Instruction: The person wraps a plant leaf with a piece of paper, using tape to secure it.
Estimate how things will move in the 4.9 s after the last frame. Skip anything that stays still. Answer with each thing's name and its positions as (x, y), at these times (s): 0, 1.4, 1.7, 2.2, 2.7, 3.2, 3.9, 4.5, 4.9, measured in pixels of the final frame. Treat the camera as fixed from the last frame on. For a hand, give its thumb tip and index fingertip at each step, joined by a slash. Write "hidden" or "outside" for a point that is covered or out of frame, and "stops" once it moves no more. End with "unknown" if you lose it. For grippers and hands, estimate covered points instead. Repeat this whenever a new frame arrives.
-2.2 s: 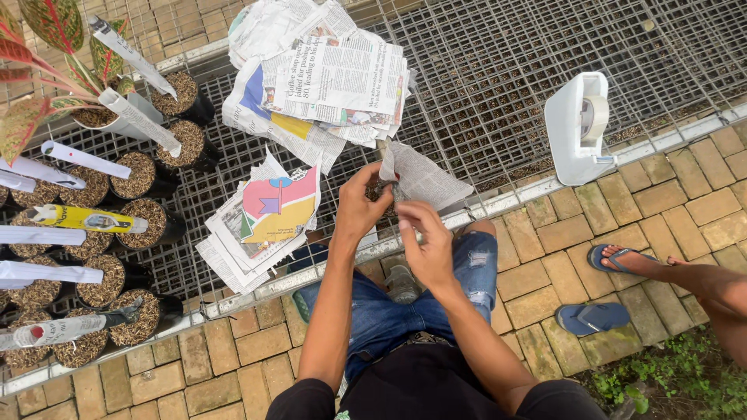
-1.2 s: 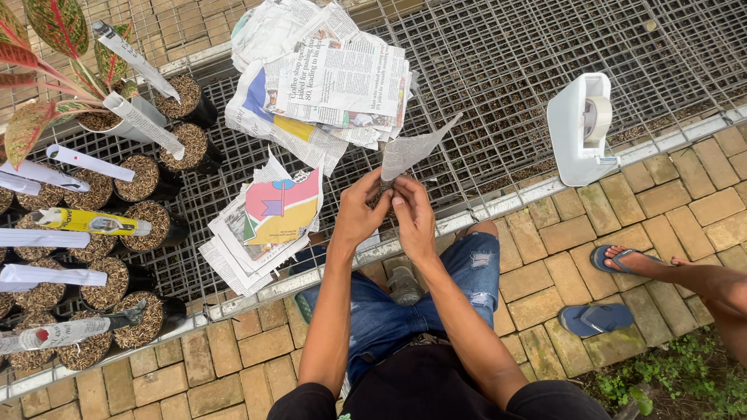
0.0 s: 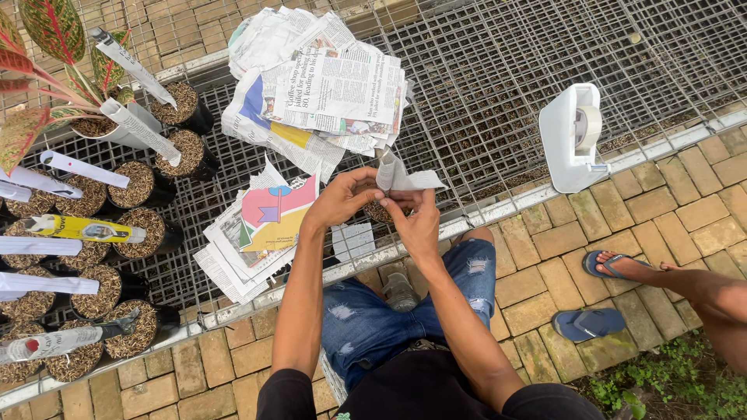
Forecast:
newspaper wrapping piece: (403, 176) (379, 183) (369, 179) (377, 169) (384, 171) stops
left hand: (383, 196)/(390, 180) (377, 187)/(376, 171) (355, 180)/(372, 182) (343, 199)/(345, 194) (376, 194)/(376, 173) (384, 193)/(389, 180) (382, 190)/(387, 179) (380, 188)/(389, 175) (381, 190)/(388, 172)
right hand: (384, 200)/(408, 187) (379, 198)/(384, 173) (377, 194)/(382, 171) (378, 189)/(384, 176) (380, 194)/(389, 181) (389, 199)/(400, 158) (393, 194)/(391, 193) (392, 191)/(399, 171) (402, 189)/(405, 168)

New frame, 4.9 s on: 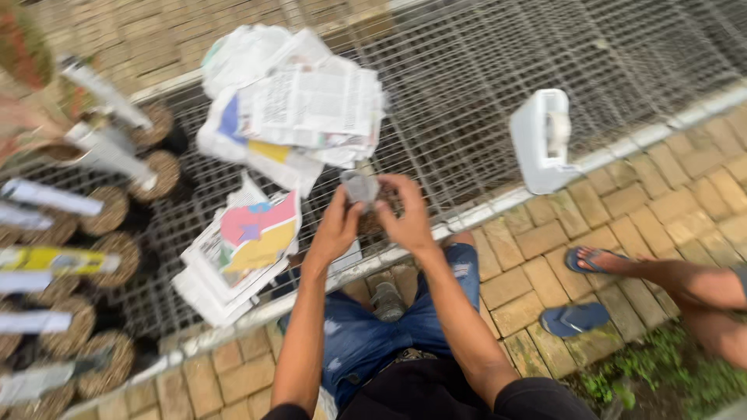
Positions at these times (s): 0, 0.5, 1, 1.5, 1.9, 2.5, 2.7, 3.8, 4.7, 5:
newspaper wrapping piece: (361, 188) (362, 182) (350, 188) (347, 194) (350, 194) (353, 193) (352, 193) (357, 182) stops
left hand: (359, 201)/(364, 183) (369, 200)/(369, 186) (374, 203)/(364, 182) (369, 200)/(354, 182) (370, 201)/(355, 181) (372, 199)/(357, 182) (372, 201)/(357, 183) (367, 199)/(356, 175) (367, 205)/(349, 174) (368, 204)/(348, 173)
right hand: (380, 199)/(381, 179) (378, 203)/(378, 199) (369, 210)/(372, 199) (379, 212)/(377, 205) (585, 143)/(583, 152) (585, 158)/(582, 168) (574, 173)/(572, 181) (476, 192)/(474, 194) (380, 223)/(368, 197) (374, 218)/(374, 189)

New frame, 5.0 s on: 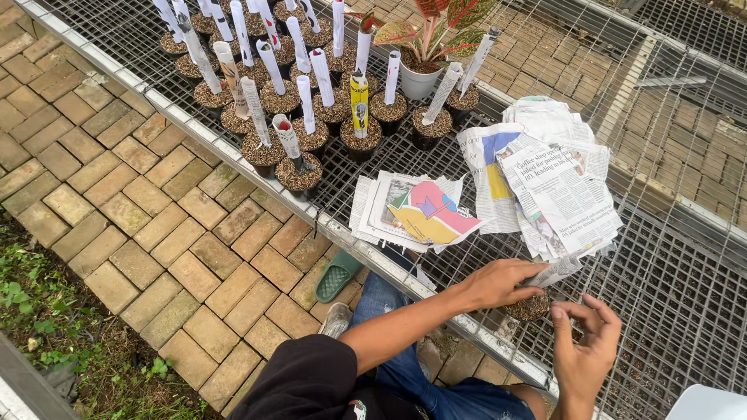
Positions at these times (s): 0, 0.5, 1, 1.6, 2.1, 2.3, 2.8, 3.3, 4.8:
newspaper wrapping piece: (553, 272) (553, 272) (553, 273) (557, 276) (559, 280) (562, 280) (564, 279) (558, 279) (552, 290)
left hand: (538, 295)/(553, 263) (539, 295)/(552, 263) (539, 295)/(553, 263) (539, 295)/(551, 272) (541, 299)/(557, 273) (541, 299)/(557, 276) (544, 296)/(557, 282) (548, 300)/(555, 265) (501, 296)/(496, 282)
right hand: (553, 311)/(583, 296) (551, 306)/(580, 295) (549, 306)/(573, 294) (544, 301)/(569, 286) (553, 300)/(570, 293) (552, 297)/(569, 291) (555, 288)/(588, 284) (565, 293)/(627, 282) (558, 341)/(590, 347)

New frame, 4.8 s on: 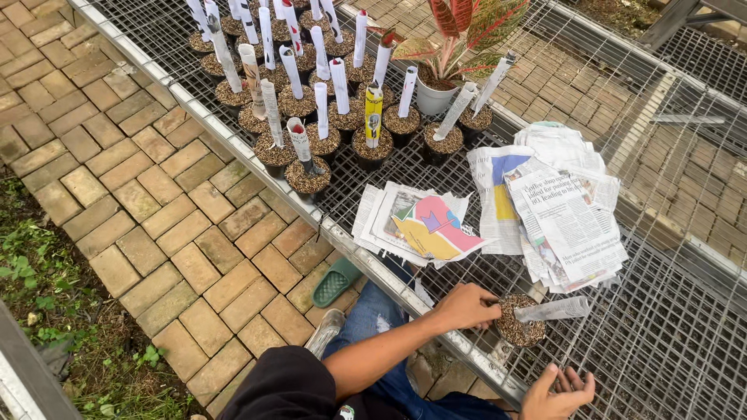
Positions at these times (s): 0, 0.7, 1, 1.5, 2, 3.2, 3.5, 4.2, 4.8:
newspaper wrapping piece: (552, 310) (471, 183) (414, 135) (413, 130) stops
small black pot with seedling: (518, 321) (464, 217) (412, 168) (408, 160) stops
stack of paper scraps with pink and yellow top sheet: (416, 225) (416, 225) (416, 225) (416, 225) (416, 225) (416, 225) (425, 229) (426, 240) (439, 249)
left hand: (500, 312)/(496, 299) (444, 220)/(446, 214) (396, 176)/(397, 171) (394, 168)/(388, 162) (395, 168)/(390, 162) (385, 199)/(370, 182) (414, 232)/(390, 190) (410, 229)/(402, 201) (431, 234)/(425, 225)
right hand: (554, 363)/(587, 373) (548, 360)/(581, 367) (545, 360)/(580, 365) (543, 360)/(578, 364) (542, 359)/(574, 361) (538, 356)/(565, 355) stops

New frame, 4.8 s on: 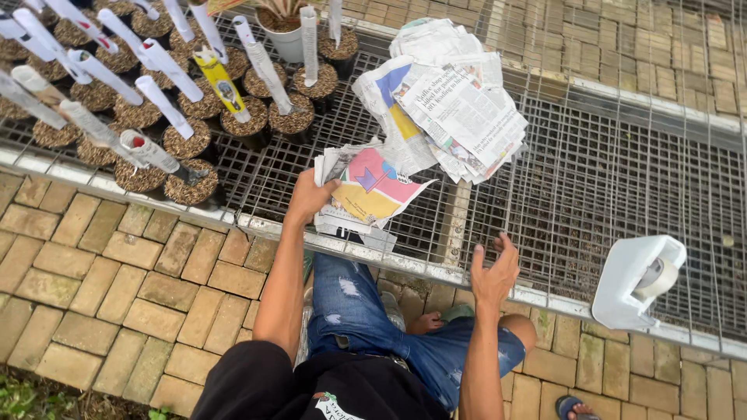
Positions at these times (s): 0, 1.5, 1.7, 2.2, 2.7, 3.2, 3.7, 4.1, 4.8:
stack of paper scraps with pink and yellow top sheet: (366, 190) (473, 234) (542, 212) (551, 200) stops
red-veined leafy plant in white pot: (286, 21) (286, 21) (286, 21) (286, 21) outside outside outside (510, 68) (477, 195)
left hand: (344, 182)/(336, 175) (469, 209)/(474, 189) (441, 185)/(443, 158) (332, 184)/(324, 163) (335, 180)/(324, 159) (339, 182)/(325, 158) (340, 178)/(328, 161) (338, 174)/(329, 156) (348, 183)/(339, 165)
right hand: (481, 248)/(501, 235) (506, 242)/(512, 241) (558, 229)/(563, 228) (459, 136)/(455, 134) (341, 9)/(349, 17) (315, 9)/(308, 6) outside (381, 58)/(368, 44) (539, 250)/(542, 228)

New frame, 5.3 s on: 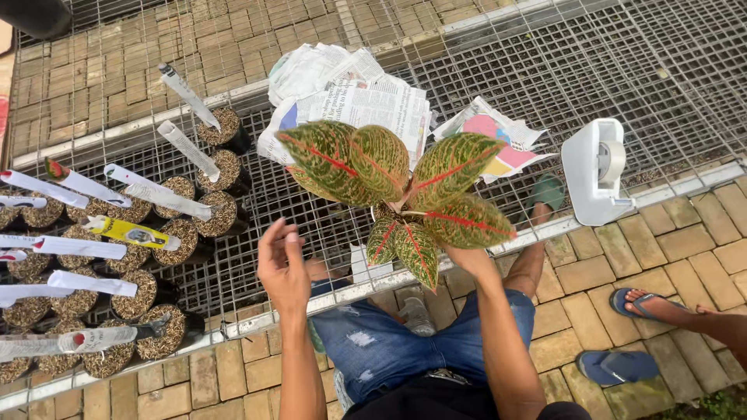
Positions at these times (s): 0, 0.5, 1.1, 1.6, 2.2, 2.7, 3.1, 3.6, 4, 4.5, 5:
red-veined leafy plant in white pot: (399, 198) (385, 218) (390, 211) (411, 216) (411, 213) (417, 215) (420, 214) (426, 217) (421, 219) (402, 215) (382, 214)
left hand: (295, 239)/(285, 221) (402, 187)/(427, 163) (400, 197)/(409, 184) (413, 232)/(420, 200) (407, 211)/(396, 187) (428, 221)/(415, 200) (433, 216)/(413, 193) (437, 214)/(435, 198) (431, 215)/(428, 200) (415, 214)/(418, 195) (414, 214)/(420, 199)
right hand: (512, 222)/(503, 194) (481, 213)/(486, 181) (451, 209)/(447, 185) (425, 212)/(425, 190) (424, 210)/(430, 194) (433, 211)/(435, 197) (436, 215)/(436, 198) (442, 216)/(441, 195) (435, 215)/(440, 191) (438, 213)/(431, 188) (440, 208)/(434, 181)

